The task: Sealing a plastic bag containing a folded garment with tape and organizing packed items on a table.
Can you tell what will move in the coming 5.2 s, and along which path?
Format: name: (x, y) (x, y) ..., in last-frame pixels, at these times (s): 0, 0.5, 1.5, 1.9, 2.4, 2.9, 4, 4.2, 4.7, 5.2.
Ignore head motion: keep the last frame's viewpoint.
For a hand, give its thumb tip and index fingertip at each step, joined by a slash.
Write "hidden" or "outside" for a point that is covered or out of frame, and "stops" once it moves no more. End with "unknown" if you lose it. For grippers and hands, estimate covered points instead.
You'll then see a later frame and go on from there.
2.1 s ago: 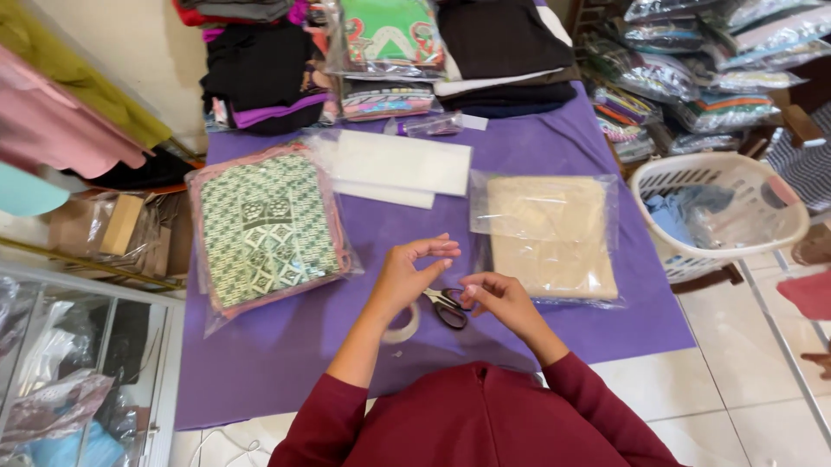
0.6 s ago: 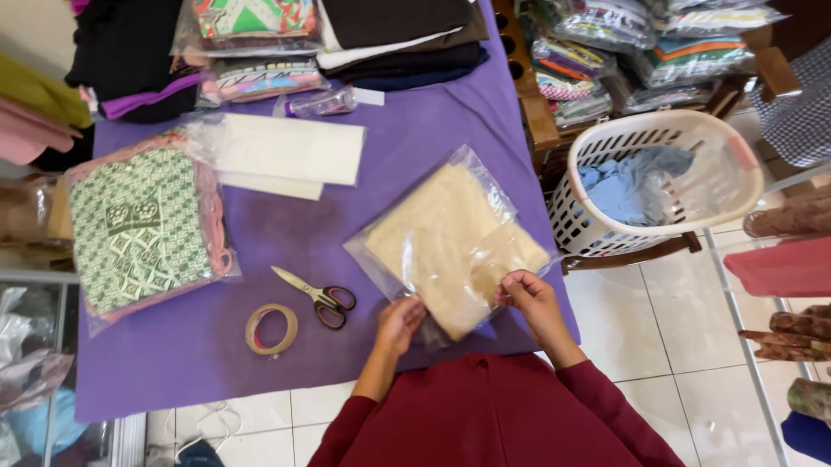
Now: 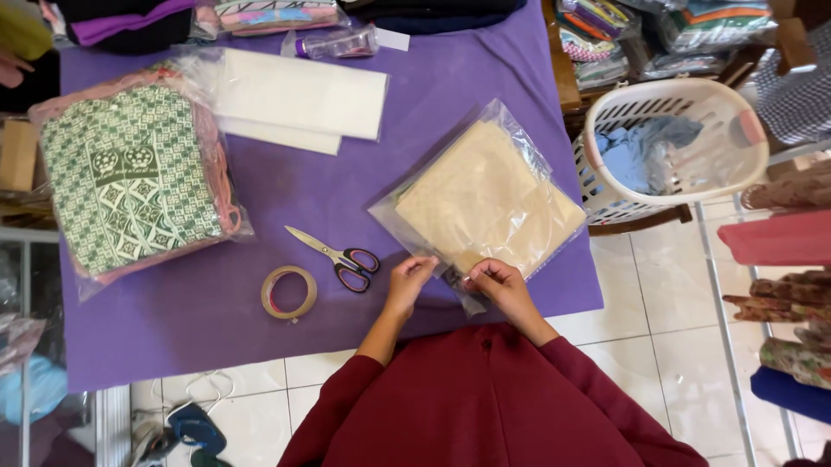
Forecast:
bagged folded garment, beige on one side and green plaid on the other: (486, 208) (474, 208) (467, 216) (464, 218) (460, 214) stops
strip of clear tape: (460, 274) (452, 284) (440, 288) hidden hidden hidden hidden hidden hidden hidden
left hand: (434, 263)/(435, 261) (446, 267)/(425, 249) (429, 282)/(420, 253) (403, 237)/(403, 241) (412, 261)/(415, 257) (414, 265)/(416, 258) (414, 267)/(416, 262) stops
right hand: (476, 272)/(472, 276) (461, 305)/(471, 292) (446, 307)/(456, 296) (445, 306)/(452, 291) (430, 310)/(437, 295) (432, 283)/(433, 286) (413, 257)/(436, 279) (419, 259)/(432, 287) (402, 261)/(438, 283) (405, 261)/(429, 292)

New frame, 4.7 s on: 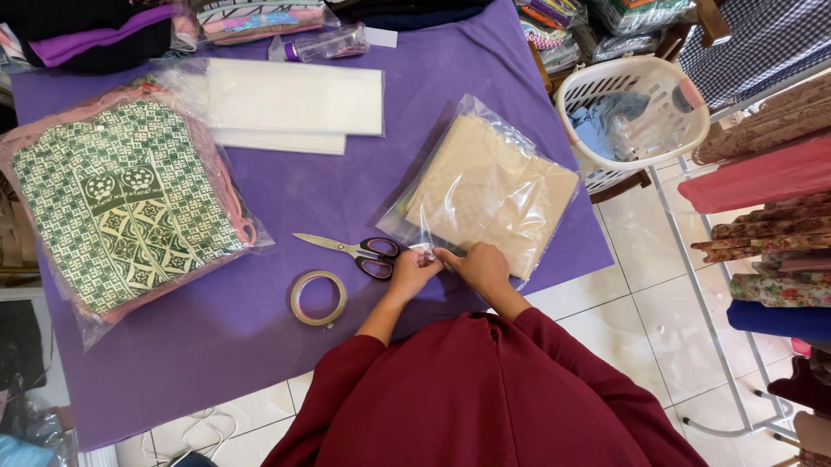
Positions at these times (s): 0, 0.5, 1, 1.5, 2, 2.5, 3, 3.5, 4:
right hand: (436, 253)/(472, 270) (442, 251)/(467, 280) (450, 242)/(469, 280) (438, 238)/(460, 275) (473, 274)/(482, 282) (472, 272)/(476, 278) (468, 266)/(474, 272) (472, 271)/(487, 288) (463, 269)/(488, 292)

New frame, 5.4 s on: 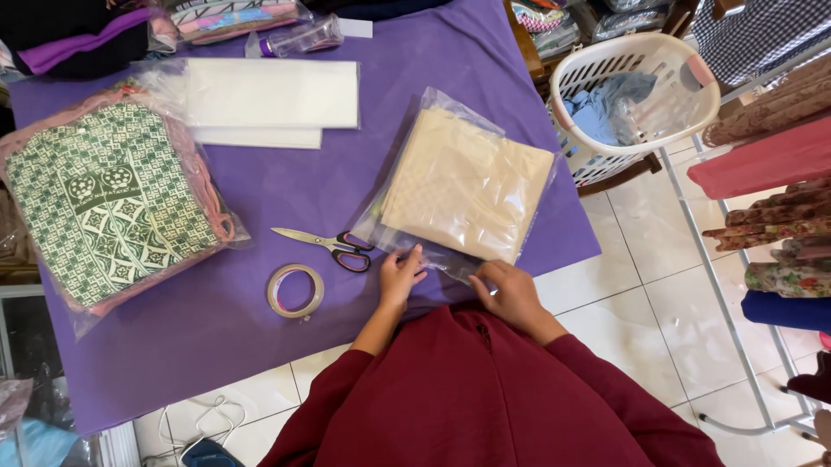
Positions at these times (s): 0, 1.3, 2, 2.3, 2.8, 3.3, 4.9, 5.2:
bagged folded garment, beige on one side and green plaid on the other: (465, 185) (416, 196) (420, 206) (422, 208) (433, 199) (406, 67) outside outside
left hand: (417, 249)/(413, 249) (427, 230)/(400, 192) (425, 238)/(394, 209) (408, 248)/(356, 252) (409, 256)/(400, 229) (355, 117)/(350, 89) (349, 210)/(345, 183) (414, 310)/(411, 284)
right hand: (471, 280)/(478, 277) (420, 209)/(422, 174) (460, 213)/(473, 173) (467, 211)/(495, 170) (493, 213)/(480, 182) (463, 110)/(461, 78) (473, 215)/(470, 202) (449, 259)/(440, 244)

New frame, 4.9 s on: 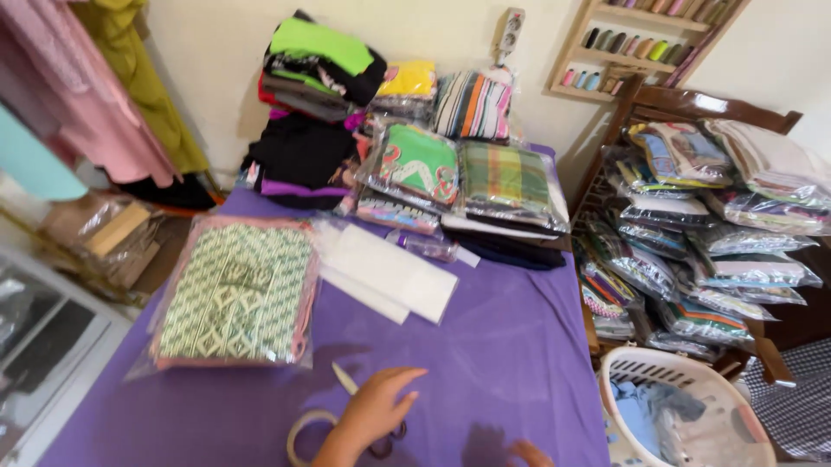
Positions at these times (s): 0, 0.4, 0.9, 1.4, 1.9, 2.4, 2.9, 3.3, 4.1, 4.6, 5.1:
bagged green-and-white patterned garment with pink edges: (239, 292) (239, 292) (239, 292) (239, 292) (239, 292) (239, 292) (263, 292) (269, 314) (316, 140) (335, 150) (335, 150)
left hand: (414, 399)/(422, 375) outside outside unknown
right hand: (504, 459)/(506, 443) outside outside outside outside (270, 338)/(300, 329) (277, 326)/(291, 329) (278, 355)/(296, 370) (308, 160)/(342, 135) (319, 217)/(339, 191) (364, 286)/(368, 272)

